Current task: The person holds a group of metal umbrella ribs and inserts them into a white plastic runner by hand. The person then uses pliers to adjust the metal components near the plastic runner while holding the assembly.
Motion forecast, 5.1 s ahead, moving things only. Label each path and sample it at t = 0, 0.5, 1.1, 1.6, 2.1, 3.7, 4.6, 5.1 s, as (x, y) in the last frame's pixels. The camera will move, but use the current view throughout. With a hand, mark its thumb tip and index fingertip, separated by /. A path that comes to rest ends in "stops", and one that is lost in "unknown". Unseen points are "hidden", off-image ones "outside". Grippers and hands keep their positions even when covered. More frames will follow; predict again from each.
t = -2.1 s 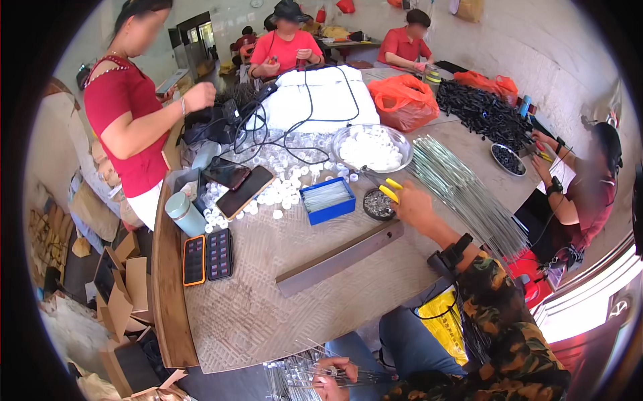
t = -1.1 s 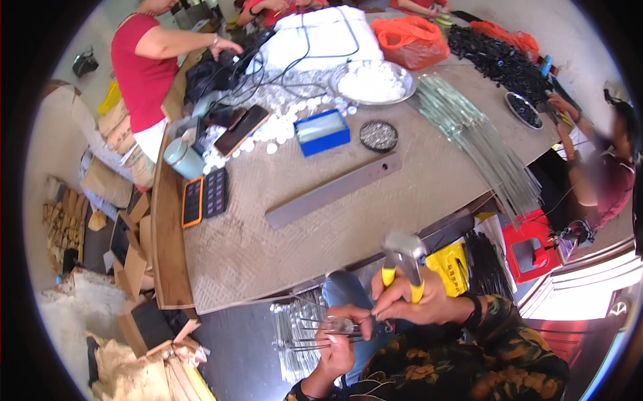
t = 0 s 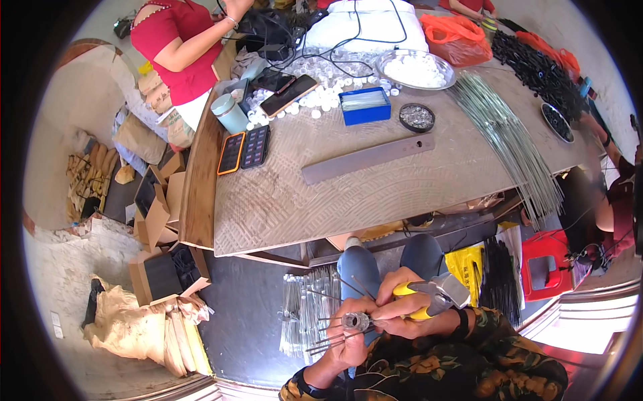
yellow-handled pliers: (430, 296) (428, 295) (402, 274) (409, 287) (413, 287) (409, 308) (412, 294) (404, 294)
umbrella rib assembly with plastic runner: (353, 322) (352, 316) (351, 315) (325, 305) (348, 306) (347, 317) (348, 309) (343, 309)
left hand: (353, 329)/(373, 307) (351, 323)/(372, 303) (368, 309)/(369, 318) (317, 315)/(352, 291) (350, 320)/(370, 292) (373, 310)/(372, 308) (352, 320)/(359, 290) (349, 325)/(355, 289)
right hand: (376, 324)/(374, 317) (375, 320)/(373, 312) (371, 319)/(371, 310) (440, 282)/(425, 271) (437, 278)/(431, 256) (443, 315)/(439, 294) (438, 293)/(431, 262) (434, 288)/(430, 260)

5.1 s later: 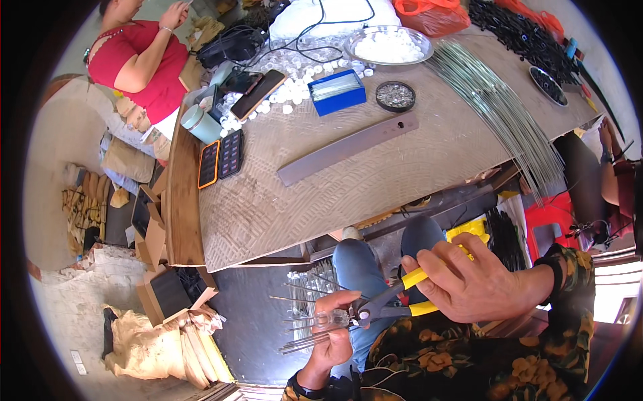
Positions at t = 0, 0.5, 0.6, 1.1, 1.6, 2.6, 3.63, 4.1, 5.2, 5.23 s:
yellow-handled pliers: (396, 299) (397, 300) (391, 297) (429, 300) (420, 258) (417, 159) stops
umbrella rib assembly with plastic runner: (334, 319) (337, 317) (333, 314) (344, 319) (315, 295) (237, 337) hidden hidden hidden hidden
left hand: (339, 336)/(345, 294) (349, 327)/(353, 293) (343, 325)/(348, 289) (347, 337)/(362, 304) (304, 302)/(327, 270) (247, 335)/(245, 327) (309, 292)/(312, 293) (330, 268)/(332, 260) (402, 273)/(404, 262) (404, 273)/(406, 262)
right hand: (431, 287)/(423, 258) (436, 292)/(437, 273) (430, 289)/(432, 270) (470, 307)/(452, 296) (432, 280)/(426, 250) (410, 297)/(402, 278) (483, 142)/(483, 139) (482, 124)/(482, 120) (501, 97)/(500, 96) (505, 97)/(504, 96)

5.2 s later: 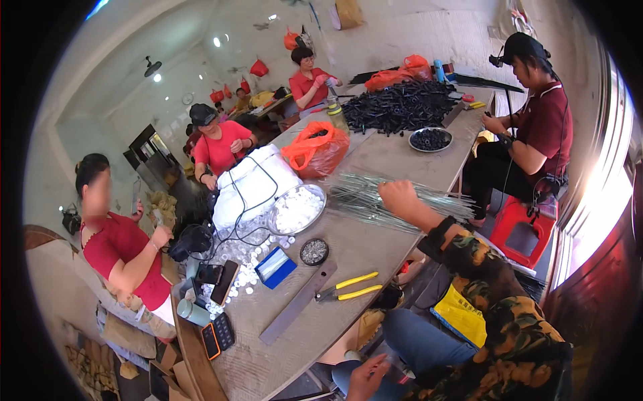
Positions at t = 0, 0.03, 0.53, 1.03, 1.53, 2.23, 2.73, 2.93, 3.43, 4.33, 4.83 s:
bunch of metal umbrella ribs: (392, 197) (393, 196) (347, 204) (266, 311) (251, 306) (241, 323) (250, 338) (245, 326) (236, 349) (262, 328) (273, 323)
left hand: (384, 365)/(384, 358) (385, 365)/(384, 357) (391, 321)/(395, 311) (305, 319)/(314, 311) (298, 336)/(304, 321) (260, 347)/(271, 353) (278, 348)/(284, 338) (270, 345)/(278, 341) (244, 347)/(258, 335) (290, 339)/(284, 320) (301, 338)/(297, 317)
right hand: (387, 198)/(387, 196) (389, 196)/(389, 194) (369, 213)/(370, 206) (340, 349)/(341, 352) (330, 356)/(328, 361) (348, 269)/(338, 281) (335, 302)/(331, 312) (331, 294)/(329, 307) (324, 302)/(321, 312) (328, 358)/(330, 361) (336, 353)/(333, 353)

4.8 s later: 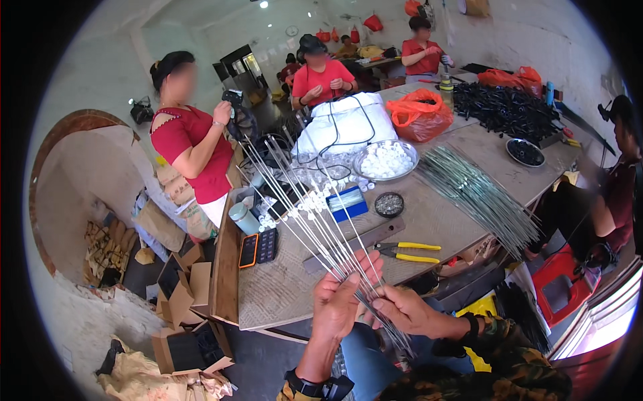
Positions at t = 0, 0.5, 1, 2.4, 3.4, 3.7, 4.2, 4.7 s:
bunch of metal umbrella ribs: (334, 251) (328, 248) (338, 250) (335, 248) (356, 306) (398, 314) (421, 332) (432, 339)
left hand: (356, 274)/(361, 253) (359, 270)/(361, 248) (363, 271)/(369, 251) (357, 276)/(362, 255) (382, 314)/(386, 303) (398, 324)/(398, 310) (382, 295)/(389, 295) (409, 295)/(414, 295)
right hand: (377, 303)/(372, 303) (380, 296)/(378, 297) (393, 284)/(391, 285) (380, 303)/(370, 305) (408, 351)/(396, 358) (422, 340)/(418, 348) (446, 360)/(442, 370) (450, 372)/(442, 381)

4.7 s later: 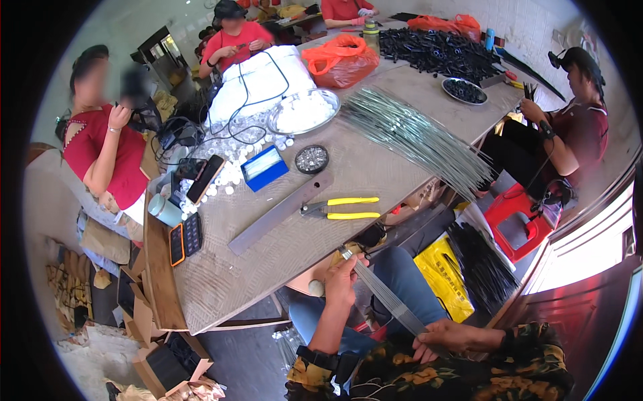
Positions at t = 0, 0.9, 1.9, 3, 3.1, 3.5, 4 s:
bunch of metal umbrella ribs: (392, 303) (238, 217) (263, 277) (258, 274) (264, 272) (262, 268) (261, 267)
left hand: (355, 258)/(361, 256) (157, 147)/(175, 144) (238, 269)/(247, 267) (248, 271)/(249, 265) (247, 270)/(244, 262) (244, 266)/(244, 254) (252, 260)/(252, 251)
right hand: (422, 336)/(416, 345) (288, 257)/(270, 252) (259, 263)/(261, 255) (263, 251)/(264, 245) (260, 219)/(262, 216) (268, 161)/(270, 162) (254, 171)/(252, 167)

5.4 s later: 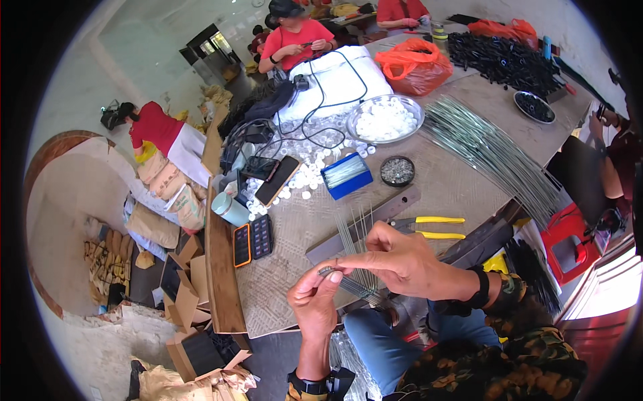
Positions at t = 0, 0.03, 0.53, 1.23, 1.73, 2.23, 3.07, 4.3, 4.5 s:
bunch of metal umbrella ribs: (355, 286) (355, 286) (355, 287) (353, 289) (354, 292) (356, 240) (356, 247) (362, 281) (363, 282)
short thin wire: (337, 262) (337, 262) (340, 264) (340, 269) (340, 279) (318, 314) hidden hidden hidden
left hand: (339, 275)/(335, 261) (339, 275)/(334, 260) (340, 277)/(337, 261) (343, 280)/(341, 263) (348, 289)/(346, 268) (376, 305)/(371, 268) (373, 292)/(372, 264) (383, 296)/(358, 260) (370, 291)/(357, 262)
right hand: (376, 266)/(340, 263) (376, 266)/(340, 263) (375, 261)/(344, 263) (370, 267)/(355, 263) (367, 279)/(350, 268) (353, 304)/(352, 291) (363, 318)/(353, 305) (355, 210)/(344, 212) (363, 208)/(348, 209)

